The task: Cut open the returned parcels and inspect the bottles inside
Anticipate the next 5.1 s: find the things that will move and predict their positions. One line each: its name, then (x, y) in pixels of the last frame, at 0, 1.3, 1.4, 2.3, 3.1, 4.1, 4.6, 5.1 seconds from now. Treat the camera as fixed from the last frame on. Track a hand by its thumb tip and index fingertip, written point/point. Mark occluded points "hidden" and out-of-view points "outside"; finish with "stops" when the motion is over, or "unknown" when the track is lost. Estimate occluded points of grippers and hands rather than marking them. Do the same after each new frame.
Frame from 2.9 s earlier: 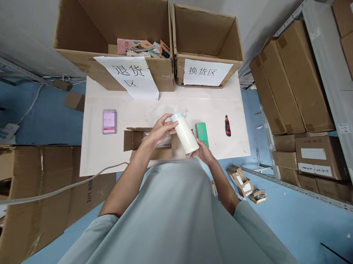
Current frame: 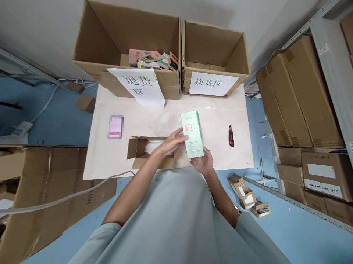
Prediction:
green product box: (192, 134) (193, 42) (192, 48) (189, 81) (189, 81) hidden hidden hidden
translucent white wrapping bag: (167, 122) (167, 122) (167, 122) (167, 122) (162, 125) (138, 145) (152, 153) (154, 148)
left hand: (190, 136)/(192, 128) (189, 56)/(193, 49) (188, 61)/(191, 56) (186, 84)/(190, 86) (151, 137)/(149, 122) (139, 149)/(141, 148) (143, 150)/(149, 149) (150, 155)/(156, 150)
right hand: (203, 144)/(189, 144) (196, 47)/(197, 43) (194, 52)/(193, 46) (196, 85)/(196, 88) (176, 138)/(176, 121) (141, 153)/(142, 154) (154, 165)/(154, 145) (163, 150)/(161, 148)

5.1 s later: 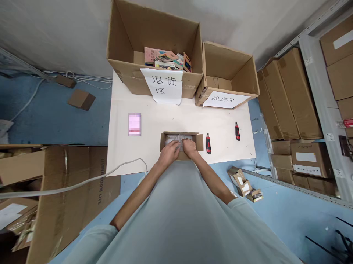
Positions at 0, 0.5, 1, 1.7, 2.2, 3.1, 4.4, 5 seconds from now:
translucent white wrapping bag: (179, 142) (179, 143) (203, 152) (258, 188) (253, 183) hidden hidden hidden
small open cardboard carton: (181, 145) (181, 147) (203, 156) (257, 190) (253, 183) hidden hidden hidden
parcel with yellow tape and white label: hidden (9, 220) (9, 220) (9, 220) (9, 220) (9, 220) outside outside
left hand: (178, 148)/(182, 143) (162, 147)/(159, 145) (187, 147)/(184, 147) (253, 175)/(251, 173) (242, 172)/(243, 171) (163, 179)/(160, 179) outside outside
right hand: (185, 144)/(182, 142) (202, 146)/(202, 146) (225, 169)/(224, 169) (268, 211)/(263, 210) (260, 199)/(253, 196) (186, 170)/(185, 168) outside outside

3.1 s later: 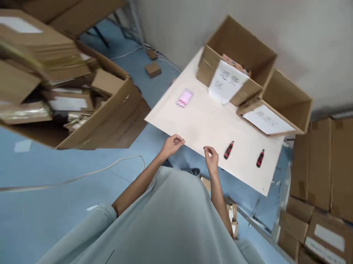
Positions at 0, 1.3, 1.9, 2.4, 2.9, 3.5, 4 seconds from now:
parcel with yellow tape and white label: (25, 40) outside (10, 17) (170, 86) (208, 116) (235, 122) (235, 122)
left hand: (187, 141)/(182, 142) (36, 54)/(14, 54) outside (148, 98)/(150, 82) unknown
right hand: (206, 148)/(203, 148) (46, 35)/(61, 45) (46, 3)/(72, 6) (175, 61)/(186, 66) (194, 114)/(192, 114) (151, 92)/(150, 93) (27, 79)/(35, 84)

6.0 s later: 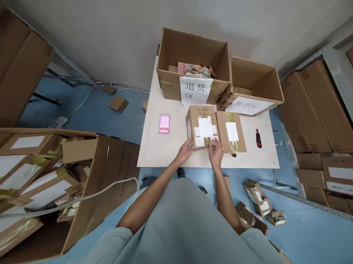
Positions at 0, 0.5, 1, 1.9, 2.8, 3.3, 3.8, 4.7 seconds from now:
small oblong taped parcel: (79, 150) (79, 150) (79, 150) (79, 150) (80, 154) (54, 164) outside (173, 141)
left hand: (195, 146)/(193, 137) (109, 168)/(109, 164) (32, 226)/(35, 221) (15, 222)/(15, 222) (69, 180)/(68, 178) (53, 171)/(63, 172) outside/(14, 188) (170, 152)/(173, 142)
right hand: (211, 143)/(210, 139) (131, 160)/(132, 157) (51, 193)/(56, 191) (56, 187)/(59, 186) (77, 156)/(81, 142) (44, 161)/(62, 151) outside/(11, 168) (173, 160)/(177, 158)

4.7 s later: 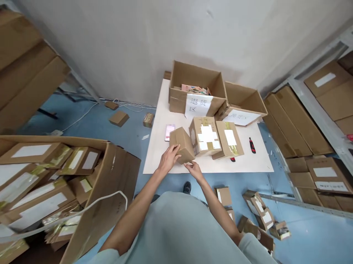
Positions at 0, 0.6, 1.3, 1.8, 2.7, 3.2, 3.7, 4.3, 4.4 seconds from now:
parcel with yellow tape and white label: (228, 139) (232, 136) (239, 131) (246, 128) stops
large parcel with overlapping white labels: (205, 136) (205, 134) (214, 130) (220, 130) (224, 128) stops
small oblong taped parcel: (182, 145) (186, 142) (197, 131) (204, 129) (201, 142) (192, 155) (194, 155) (191, 143) (191, 143)
left hand: (179, 155)/(182, 146) (188, 147)/(181, 143) (199, 135)/(193, 132) (207, 132)/(202, 130) (199, 146)/(195, 141) (185, 153)/(177, 151) (188, 153)/(182, 162) (189, 149)/(181, 142) (188, 148)/(180, 142)
right hand: (182, 162)/(184, 162) (227, 150)/(235, 148) (237, 141)/(243, 141) (243, 137)/(246, 138) (227, 136)/(230, 131) (207, 152)/(208, 150) unknown

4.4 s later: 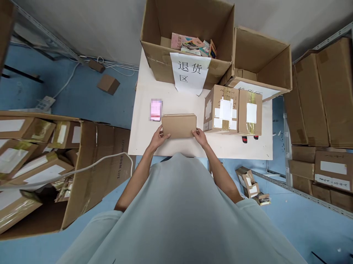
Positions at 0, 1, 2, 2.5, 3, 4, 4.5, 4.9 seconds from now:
small oblong taped parcel: (179, 125) (179, 132) (183, 135) (183, 141) (183, 137) (180, 136) (180, 135) (186, 136)
left hand: (173, 134)/(165, 124) (165, 141)/(164, 139) (171, 147)/(168, 134) (168, 140)/(167, 138) (168, 139)/(167, 137) (163, 134)/(163, 133) (165, 139)/(165, 136) (179, 147)/(182, 143)
right hand: (191, 128)/(192, 128) (195, 142)/(194, 141) (191, 146)/(194, 138) (196, 143)/(195, 143) unknown

